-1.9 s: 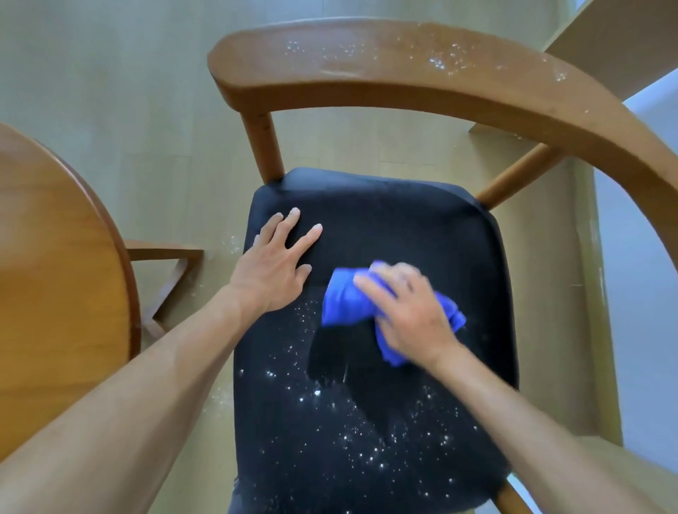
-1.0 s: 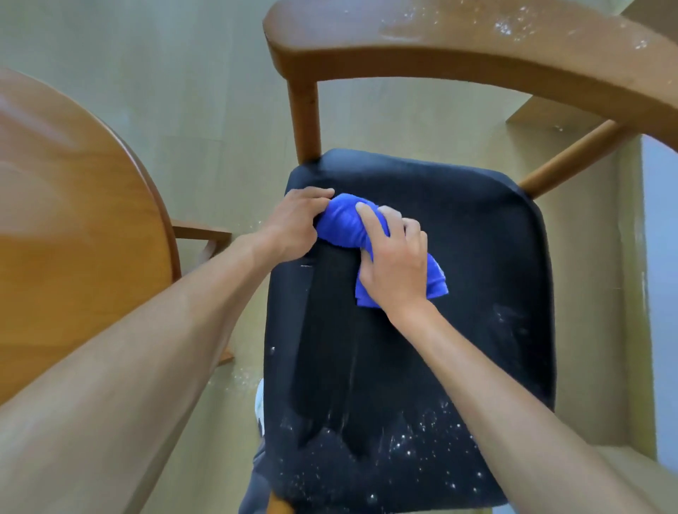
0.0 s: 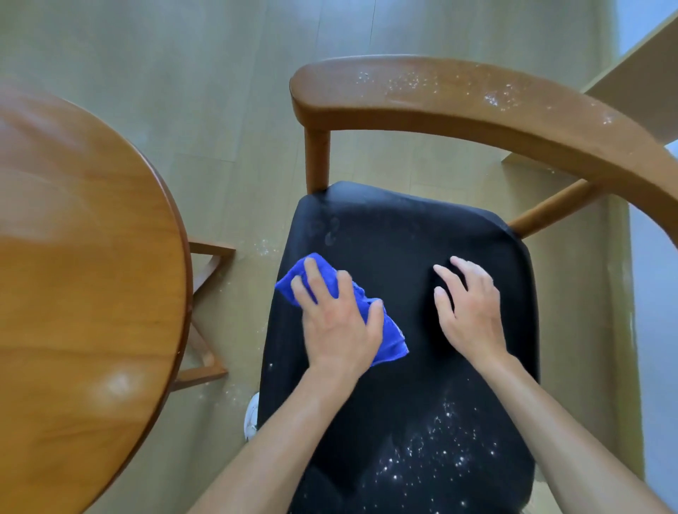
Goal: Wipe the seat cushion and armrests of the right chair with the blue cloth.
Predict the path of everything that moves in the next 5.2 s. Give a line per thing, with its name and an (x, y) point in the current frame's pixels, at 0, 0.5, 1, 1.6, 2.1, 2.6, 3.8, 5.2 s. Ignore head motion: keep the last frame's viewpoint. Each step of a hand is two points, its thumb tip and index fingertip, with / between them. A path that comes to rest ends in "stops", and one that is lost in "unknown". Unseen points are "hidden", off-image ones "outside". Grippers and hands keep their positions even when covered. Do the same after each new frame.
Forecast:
blue cloth: (343, 308) (347, 304) (284, 410) (298, 370) (358, 212) (347, 351) (365, 405) (495, 341)
left hand: (371, 301)/(339, 281) (381, 296)/(378, 261) (308, 401)/(320, 374) (326, 367)/(341, 350) (384, 188)/(386, 173) (380, 341)/(397, 332) (331, 295)/(340, 260) (343, 303)/(346, 265)
right hand: (443, 292)/(442, 271) (426, 291)/(439, 268) (427, 290)/(443, 266) (428, 289)/(444, 264) (426, 290)/(444, 262) (429, 291)/(443, 264) (321, 399)/(365, 365) (492, 328)/(513, 305)

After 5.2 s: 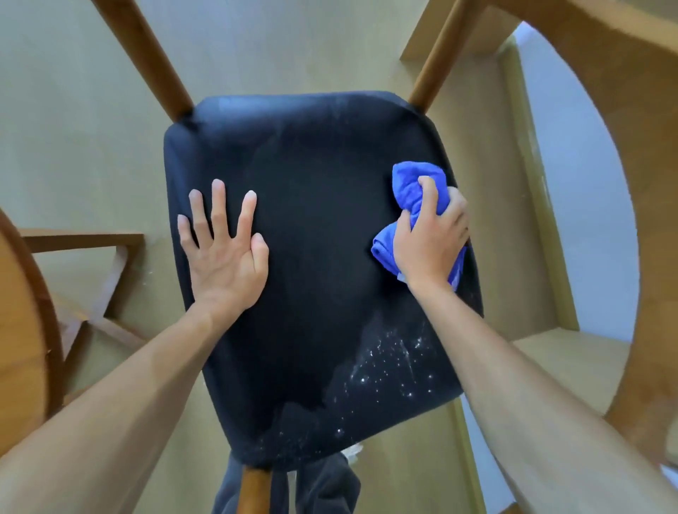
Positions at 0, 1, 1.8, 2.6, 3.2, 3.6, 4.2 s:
blue cloth: (420, 225) (352, 346) (436, 325) (470, 235) (452, 311) (313, 190) (282, 114)
left hand: (255, 237)/(246, 195) (263, 251)/(248, 209) stops
right hand: (414, 212)/(427, 182) (335, 360)/(306, 340) (445, 349)/(408, 364) (469, 233)/(440, 205) (465, 289)/(489, 291) (291, 186)/(306, 140) (265, 105)/(251, 63)

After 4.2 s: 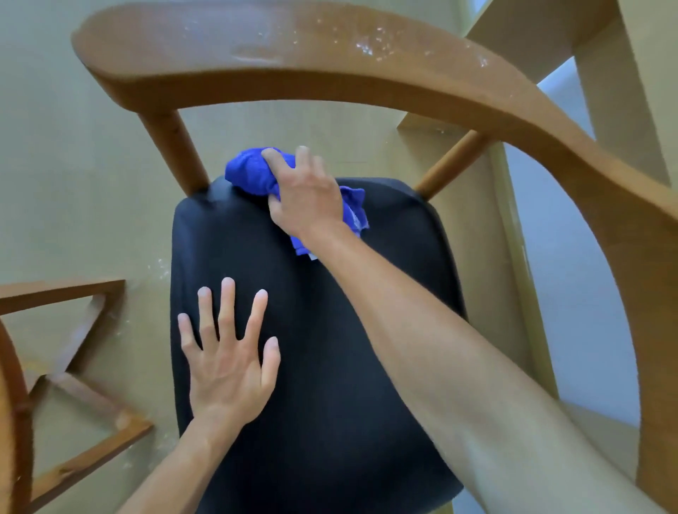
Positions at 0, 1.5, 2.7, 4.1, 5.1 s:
blue cloth: (299, 198) (406, 221) (293, 430) (233, 220) (300, 467)
left hand: (267, 337)/(255, 292) (267, 340)/(250, 293) (186, 450)/(200, 394) (250, 229)/(222, 189) outside/(309, 459)
right hand: (283, 191)/(274, 151) (404, 200)/(416, 179) (285, 443)/(253, 411) (371, 350)/(381, 308) (392, 374)/(383, 337)

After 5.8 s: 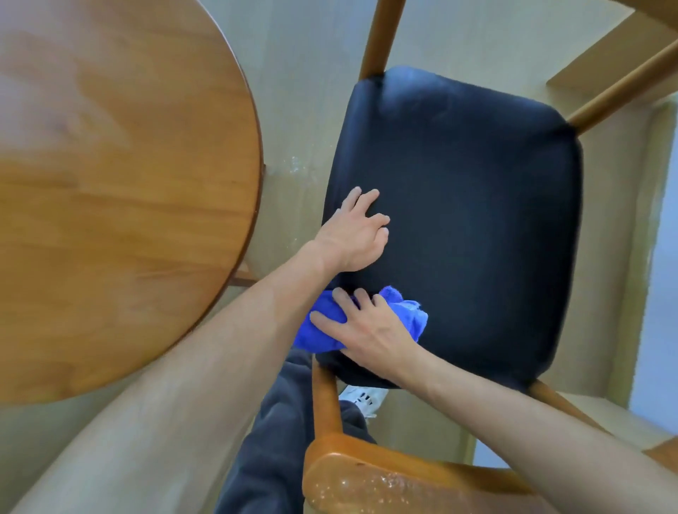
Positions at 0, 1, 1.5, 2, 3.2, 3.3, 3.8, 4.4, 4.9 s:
blue cloth: (358, 321) outside hidden hidden hidden hidden hidden outside outside
left hand: (381, 224)/(385, 211) outside unknown
right hand: (350, 333)/(325, 317) outside unknown

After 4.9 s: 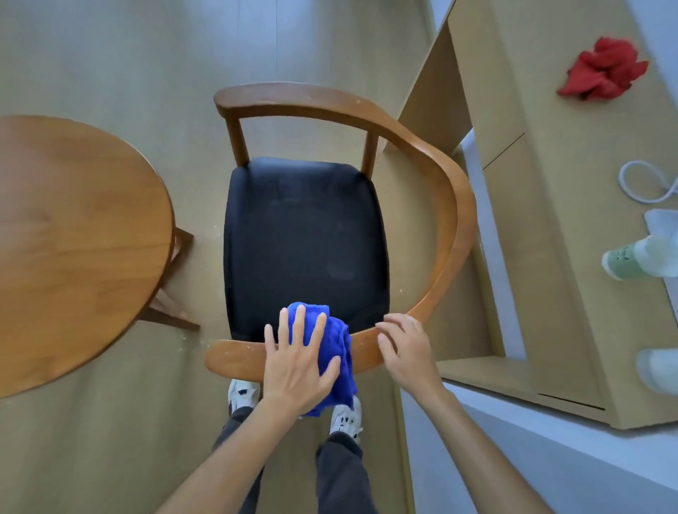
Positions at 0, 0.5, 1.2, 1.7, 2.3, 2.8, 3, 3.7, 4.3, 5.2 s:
blue cloth: (318, 355) (413, 322) (320, 351) (247, 356) (347, 347) (350, 343) (393, 331) (370, 337) (356, 345) (441, 269)
left hand: (332, 361)/(316, 325) (438, 326)/(426, 301) (335, 356)/(323, 337) (247, 358)/(247, 342) (345, 356)/(342, 344) (357, 355)/(354, 343) (412, 335)/(401, 322) (283, 329)/(273, 321) (278, 323)/(272, 312) (415, 288)/(400, 295)
right hand: (382, 333)/(377, 326) (435, 280)/(425, 279) (414, 293)/(414, 278) (403, 296)/(402, 290) (403, 293)/(406, 291) (407, 293)/(406, 289) (408, 291)/(404, 288) (355, 345)/(355, 324) (337, 351)/(338, 322) (432, 283)/(430, 262)

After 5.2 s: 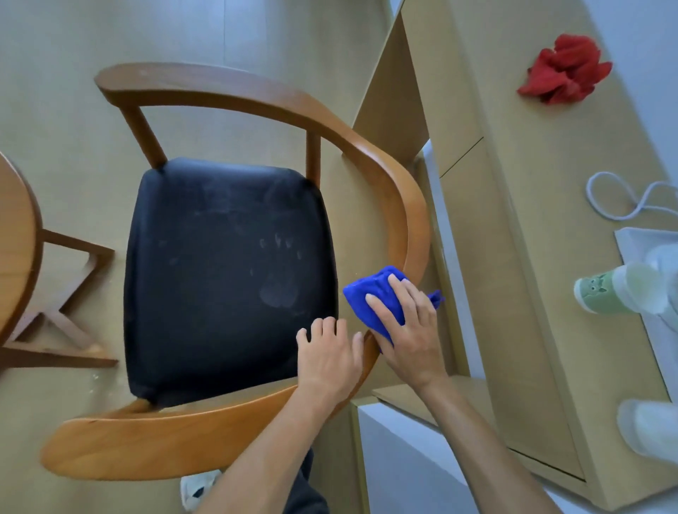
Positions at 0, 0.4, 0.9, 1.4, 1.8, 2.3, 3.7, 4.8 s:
blue cloth: (389, 302) (401, 206) (385, 177) (405, 171) (349, 135) (297, 107) (203, 85) (211, 79)
left hand: (356, 329)/(341, 334) (381, 324)/(357, 320) (367, 253)/(351, 226) (407, 171)/(409, 156) (366, 136)/(375, 116) (306, 86)/(310, 83) (221, 81)/(215, 57) (232, 72)/(225, 56)
right hand: (378, 319)/(375, 294) (386, 207)/(384, 177) (367, 179)/(376, 143) (432, 169)/(439, 164) (379, 143)/(377, 147) (318, 142)/(341, 130) (316, 123)/(339, 116) (318, 143)/(338, 115)

